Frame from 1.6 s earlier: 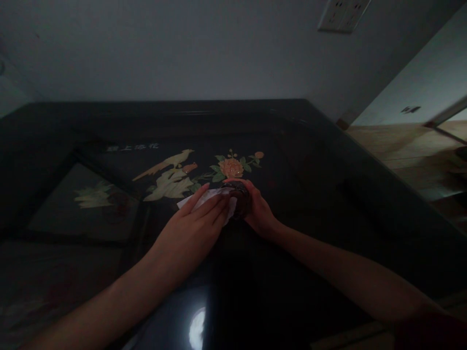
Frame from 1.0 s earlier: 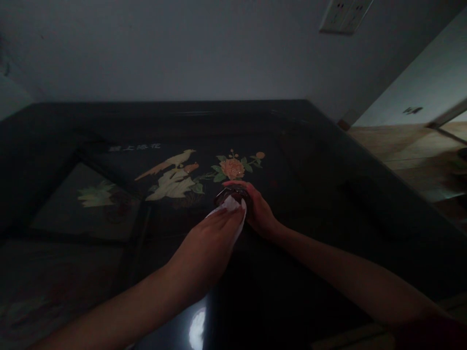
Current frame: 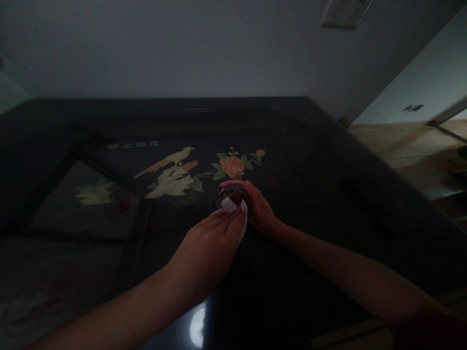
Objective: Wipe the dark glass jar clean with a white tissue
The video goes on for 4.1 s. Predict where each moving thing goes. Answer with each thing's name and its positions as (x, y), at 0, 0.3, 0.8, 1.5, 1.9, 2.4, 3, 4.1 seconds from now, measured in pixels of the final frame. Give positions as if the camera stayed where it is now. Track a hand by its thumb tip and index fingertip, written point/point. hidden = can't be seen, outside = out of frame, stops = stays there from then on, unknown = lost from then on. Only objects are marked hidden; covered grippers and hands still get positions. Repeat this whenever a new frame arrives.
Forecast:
white tissue: (233, 208) (236, 206) (211, 204) (234, 207) (210, 205) (213, 209) (225, 207) (232, 208)
left hand: (231, 231)/(249, 217) (232, 229)/(251, 209) (219, 226)/(236, 208) (234, 229)/(249, 210) (219, 227)/(235, 209) (225, 232)/(235, 215) (227, 231)/(244, 214) (229, 229)/(247, 212)

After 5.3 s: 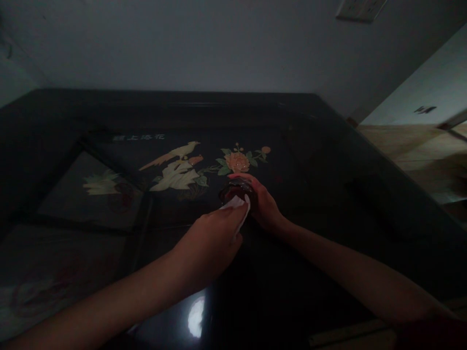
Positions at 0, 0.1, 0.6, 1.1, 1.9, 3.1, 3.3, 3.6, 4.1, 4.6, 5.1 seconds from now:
white tissue: (237, 205) (231, 202) (213, 202) (238, 204) (220, 197) (223, 200) (240, 201) (240, 200) (219, 199) (240, 205) (222, 200)
left hand: (232, 226)/(252, 209) (230, 225)/(248, 207) (228, 222)/(237, 201) (234, 222)/(255, 207) (228, 218)/(240, 205) (231, 225)/(241, 210) (239, 224)/(252, 217) (234, 224)/(251, 209) (225, 220)/(235, 201) (245, 225)/(253, 219) (229, 221)/(239, 206)

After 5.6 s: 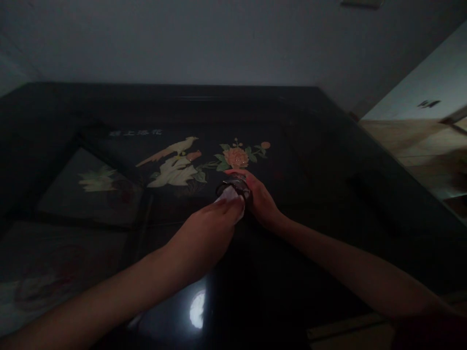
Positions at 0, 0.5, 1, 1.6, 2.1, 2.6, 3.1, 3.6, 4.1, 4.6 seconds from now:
dark glass jar: (234, 191) (236, 188) (238, 189) (236, 187) (236, 187) (239, 182) (236, 186) (239, 188) stops
white tissue: (231, 198) (233, 197) (217, 192) (236, 204) (226, 188) (230, 187) (223, 195) (233, 196) (225, 196) (241, 209)
left hand: (229, 219)/(245, 208) (233, 218)/(248, 202) (220, 211)/(236, 198) (240, 215)/(249, 210) (225, 204)/(237, 203) (225, 200)/(236, 201) (239, 203)/(239, 193) (228, 220)/(246, 207) (227, 218)/(239, 205) (247, 231)/(254, 210)
right hand: (247, 172)/(227, 175) (249, 171)/(230, 172) (246, 170)/(229, 175) (250, 169)/(231, 171) (246, 165)/(223, 171) (253, 172)/(234, 167) (246, 178)/(232, 173) stops

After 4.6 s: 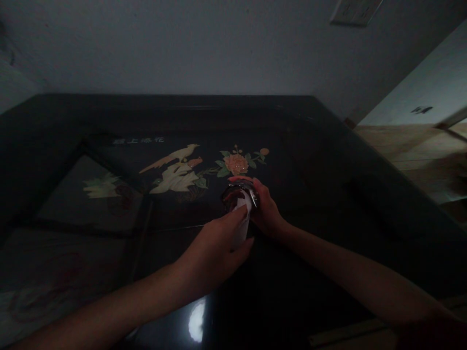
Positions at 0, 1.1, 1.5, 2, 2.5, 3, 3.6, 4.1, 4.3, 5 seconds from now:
white tissue: (242, 214) (240, 215) (229, 204) (237, 203) (243, 206) (220, 201) (244, 214) (221, 206) (221, 205) (243, 215)
left hand: (248, 235)/(254, 215) (244, 220)/(252, 222) (230, 229)/(243, 212) (241, 228)/(250, 214) (244, 231)/(253, 221) (228, 223)/(238, 207) (245, 233)/(255, 226) (228, 228)/(238, 209) (230, 225)/(239, 209) (245, 234)/(252, 228)

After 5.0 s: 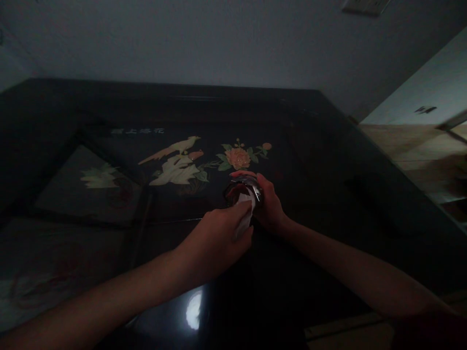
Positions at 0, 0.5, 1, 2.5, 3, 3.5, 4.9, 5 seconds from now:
white tissue: (245, 208) (221, 197) (241, 206) (245, 203) (231, 192) (243, 210) stops
left hand: (247, 227)/(254, 221) (230, 215)/(240, 202) (247, 224)/(252, 220) (245, 241)/(254, 210) (232, 218)/(248, 205) (246, 229)/(255, 210) (234, 218)/(255, 212) (230, 222)/(249, 217)

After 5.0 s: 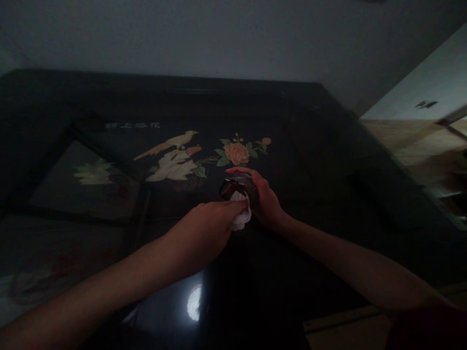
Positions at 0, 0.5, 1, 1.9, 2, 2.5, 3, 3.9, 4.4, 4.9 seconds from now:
white tissue: (241, 208) (234, 189) (243, 205) (231, 195) (231, 195) (230, 193) (236, 202) (233, 190) (242, 205) (233, 194)
left hand: (228, 218)/(248, 213) (228, 214)/(238, 198) (236, 214)/(258, 201) (232, 215)/(241, 209) (231, 216)/(240, 209) (233, 216)/(244, 206) (234, 218)/(246, 212) (233, 211)/(242, 205) (245, 203)/(257, 208) (237, 217)/(246, 203)

